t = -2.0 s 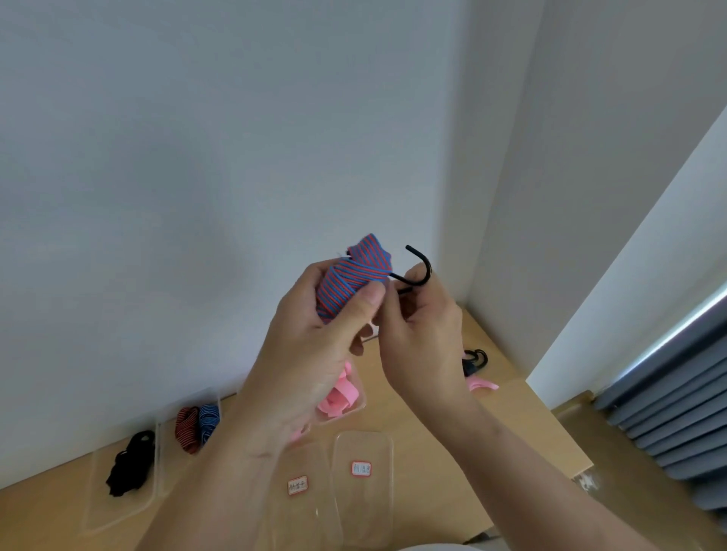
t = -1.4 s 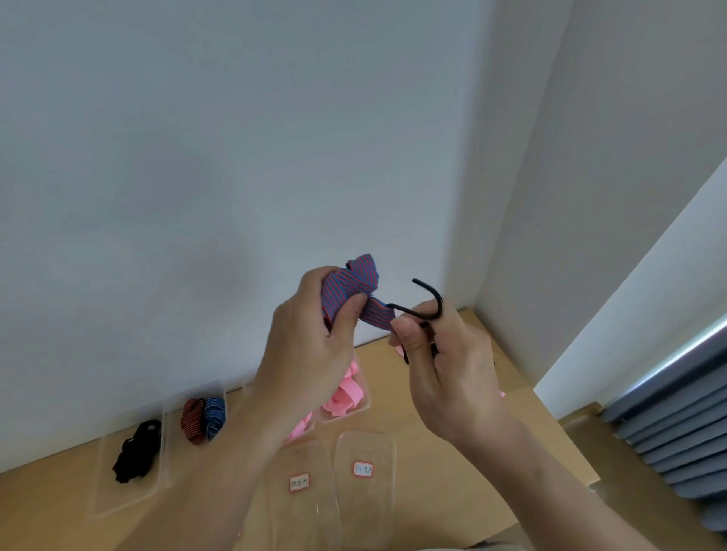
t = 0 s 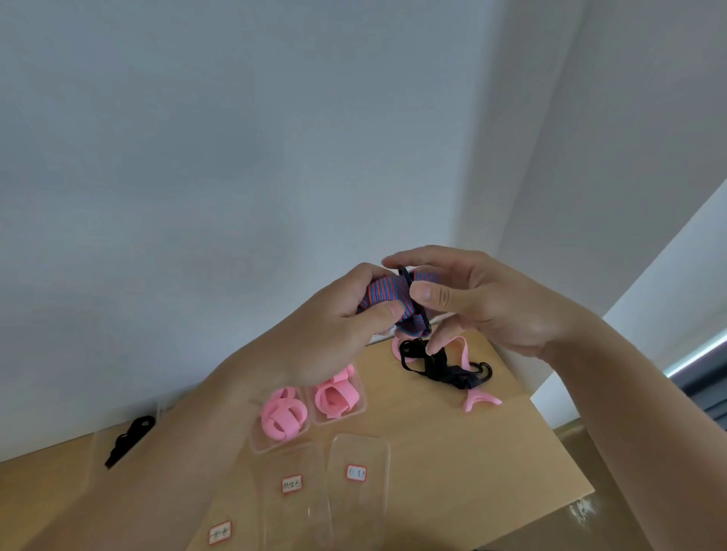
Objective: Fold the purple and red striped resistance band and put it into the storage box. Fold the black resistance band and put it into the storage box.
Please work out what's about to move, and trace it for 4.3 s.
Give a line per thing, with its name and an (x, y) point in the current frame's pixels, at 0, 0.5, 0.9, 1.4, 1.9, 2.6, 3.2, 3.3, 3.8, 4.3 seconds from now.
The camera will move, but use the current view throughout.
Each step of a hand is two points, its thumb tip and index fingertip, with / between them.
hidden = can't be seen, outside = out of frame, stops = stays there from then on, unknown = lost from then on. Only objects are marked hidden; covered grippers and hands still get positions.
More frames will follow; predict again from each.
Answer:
purple and red striped resistance band: (396, 298) (404, 305) (394, 317) (335, 398) (212, 454) (199, 456) (205, 457) (210, 453) (193, 455) (193, 455)
left hand: (398, 305)/(403, 290) (405, 295)/(415, 296) (392, 315)/(389, 316) (344, 414)/(326, 414) (197, 474)/(186, 455) (174, 465)/(173, 457) (173, 457)/(179, 450) (179, 454)/(183, 439) (287, 385)/(285, 355) (418, 377)/(402, 349)
right hand: (407, 291)/(384, 264) (407, 305)/(384, 268) (400, 332)/(414, 280) (347, 425)/(317, 391) (218, 472)/(217, 451) (208, 450)/(203, 449) (201, 443)/(203, 449) (198, 433)/(207, 436) (344, 372)/(349, 349) (469, 349)/(464, 340)

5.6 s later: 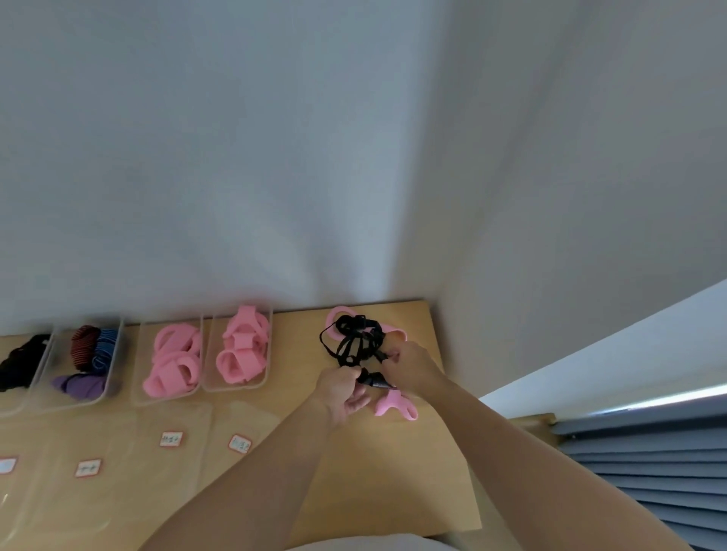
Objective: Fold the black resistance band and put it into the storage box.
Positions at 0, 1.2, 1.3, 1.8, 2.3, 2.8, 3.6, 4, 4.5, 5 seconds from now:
black resistance band with hooks: (360, 345) (362, 318) (368, 324) (352, 319) (369, 302) (376, 281) (397, 233) (402, 237) (393, 264) (337, 300)
left hand: (359, 376)/(363, 377) (340, 374)/(339, 380) (351, 381)/(354, 388) (321, 265)/(364, 278) (378, 185)/(407, 197) (272, 209)/(229, 170) (347, 348)/(352, 321) (335, 312)/(352, 286) (323, 340)/(323, 365) (322, 307)/(335, 320)
right hand: (389, 364)/(388, 368) (408, 176)/(400, 184) (387, 182)/(379, 192) (375, 123)/(362, 166) (380, 213)/(334, 217) (348, 307)/(399, 317) (406, 221)/(408, 269) (409, 233)/(391, 246) (389, 264)/(397, 278) (343, 272)/(354, 318)

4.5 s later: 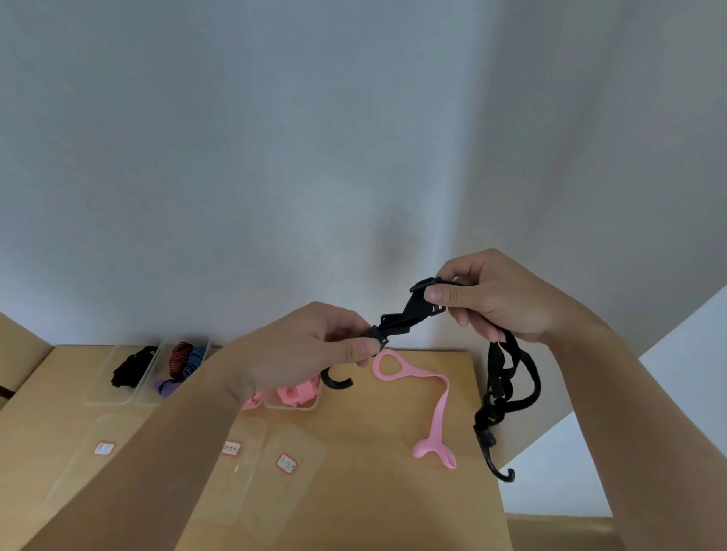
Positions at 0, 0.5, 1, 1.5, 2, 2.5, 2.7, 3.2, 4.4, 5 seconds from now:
black resistance band with hooks: (432, 295) (387, 321) (387, 335) (386, 341) (402, 341) (408, 339) (416, 344) (407, 275) (405, 296) (417, 301)
left hand: (375, 343)/(373, 361) (377, 312)/(385, 326) (362, 279)/(361, 298) (365, 295)/(356, 308) (389, 323)/(378, 332) (385, 307)/(379, 321) (378, 289)/(376, 299) (411, 266)/(404, 286) (396, 267)/(393, 277) (410, 299)/(406, 309)
right hand: (427, 291)/(434, 306) (393, 299)/(399, 339) (370, 337)/(381, 364) (375, 367)/(412, 380) (392, 358)/(416, 370) (418, 321)/(431, 336) (420, 371)/(441, 356) (380, 311)/(389, 260) (400, 324)/(426, 351) (428, 349)/(444, 363)

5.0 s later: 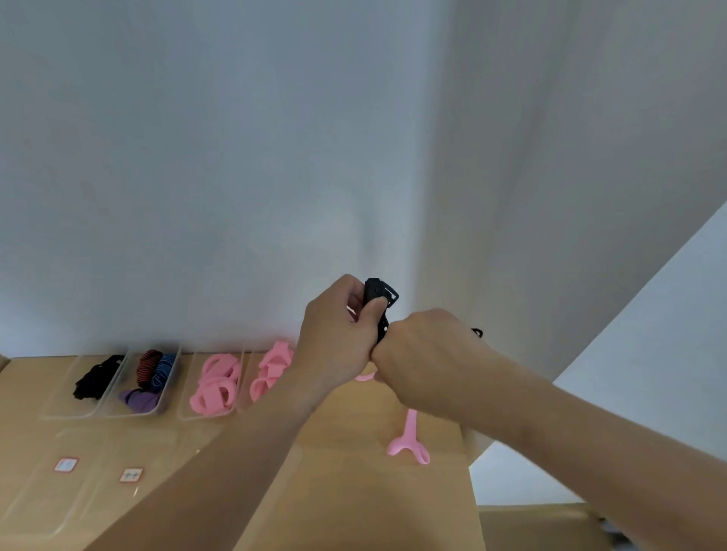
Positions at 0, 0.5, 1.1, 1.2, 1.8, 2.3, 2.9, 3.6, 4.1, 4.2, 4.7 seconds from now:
black resistance band with hooks: (381, 301) (411, 341) (392, 309) (401, 316) (368, 302) (388, 349) (409, 390) (396, 387) (366, 329) (357, 320) (363, 321)
left hand: (375, 299)/(370, 309) (403, 343)/(401, 348) (378, 285)/(389, 301) (393, 285)/(400, 304) (360, 276)/(355, 282) (370, 338)/(378, 328) (397, 373)/(409, 377) (396, 377)/(401, 384) (363, 328)/(377, 322) (359, 319)/(365, 314) (355, 317)/(354, 316)
right hand: (393, 347)/(406, 361) (400, 377)/(401, 349) (391, 355)/(388, 315) (370, 346)/(395, 347) (360, 331)/(383, 361) (377, 398)/(391, 351) (390, 329)/(422, 317) (390, 282)/(430, 333) (378, 321)/(374, 375) (356, 351)/(359, 384) (356, 399)/(385, 416)

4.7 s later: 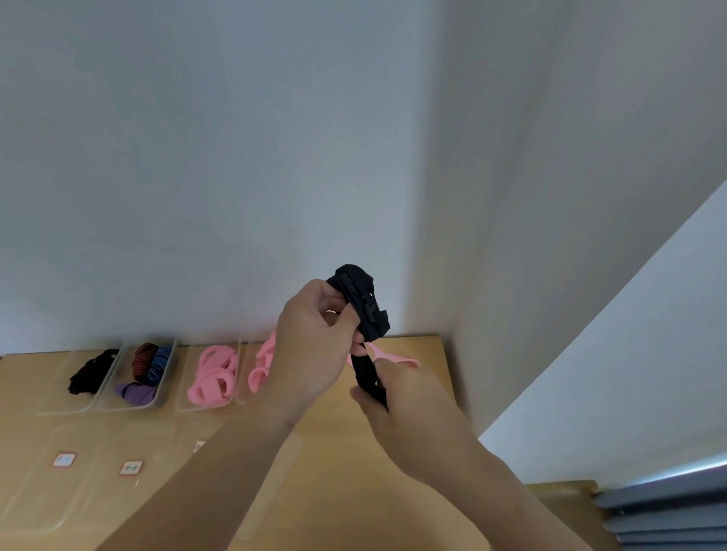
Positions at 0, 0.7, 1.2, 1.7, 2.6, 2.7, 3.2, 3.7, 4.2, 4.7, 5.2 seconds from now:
black resistance band with hooks: (361, 307) (403, 330) (397, 333) (391, 325) (412, 325) (412, 324) (410, 324) (405, 336) (394, 336) (385, 331) (393, 348)
left hand: (353, 303)/(352, 302) (393, 339)/(397, 329) (395, 345)/(401, 337) (384, 316)/(403, 316) (419, 346)/(401, 322) (417, 341)/(400, 328) (399, 336)/(395, 307) (393, 328)/(400, 316) (405, 350)/(394, 322) (356, 325)/(373, 310) (350, 328)/(380, 339)
right hand: (355, 385)/(386, 401) (411, 318)/(414, 312) (398, 322)/(410, 323) (402, 338)/(388, 308) (413, 321)/(406, 327) (417, 319)/(415, 331) (418, 305)/(402, 332) (419, 308)/(384, 341) (416, 307)/(380, 343) (394, 309)/(381, 349) (401, 325)/(388, 360)

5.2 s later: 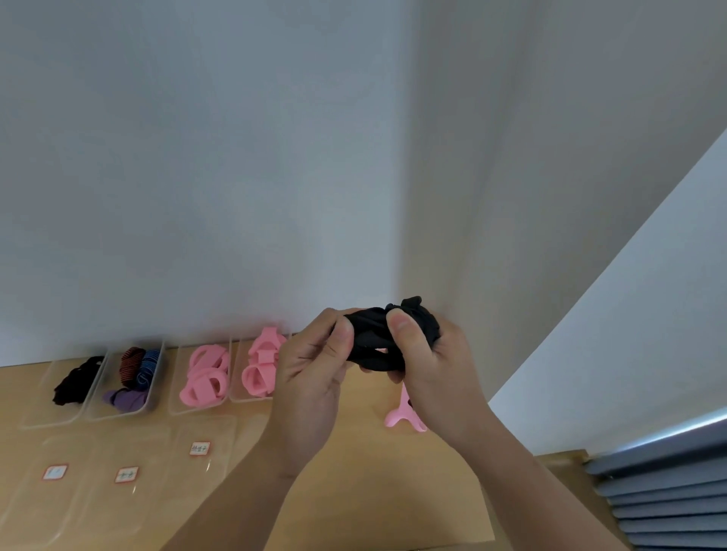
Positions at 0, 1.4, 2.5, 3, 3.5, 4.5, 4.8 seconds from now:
black resistance band with hooks: (387, 334) (381, 344) (383, 329) (396, 329) (394, 338) (390, 292) (384, 256)
left hand: (342, 317)/(373, 327) (376, 353)/(388, 367) (378, 312)/(374, 323) (379, 321)/(386, 338) (383, 347)/(393, 369) (393, 286)/(364, 298) (374, 258)/(361, 270)
right hand: (394, 310)/(382, 346) (374, 329)/(384, 351) (392, 293)/(345, 353) (380, 312)/(373, 349) (384, 329)/(361, 353) (421, 257)/(362, 290) (398, 283)/(386, 264)

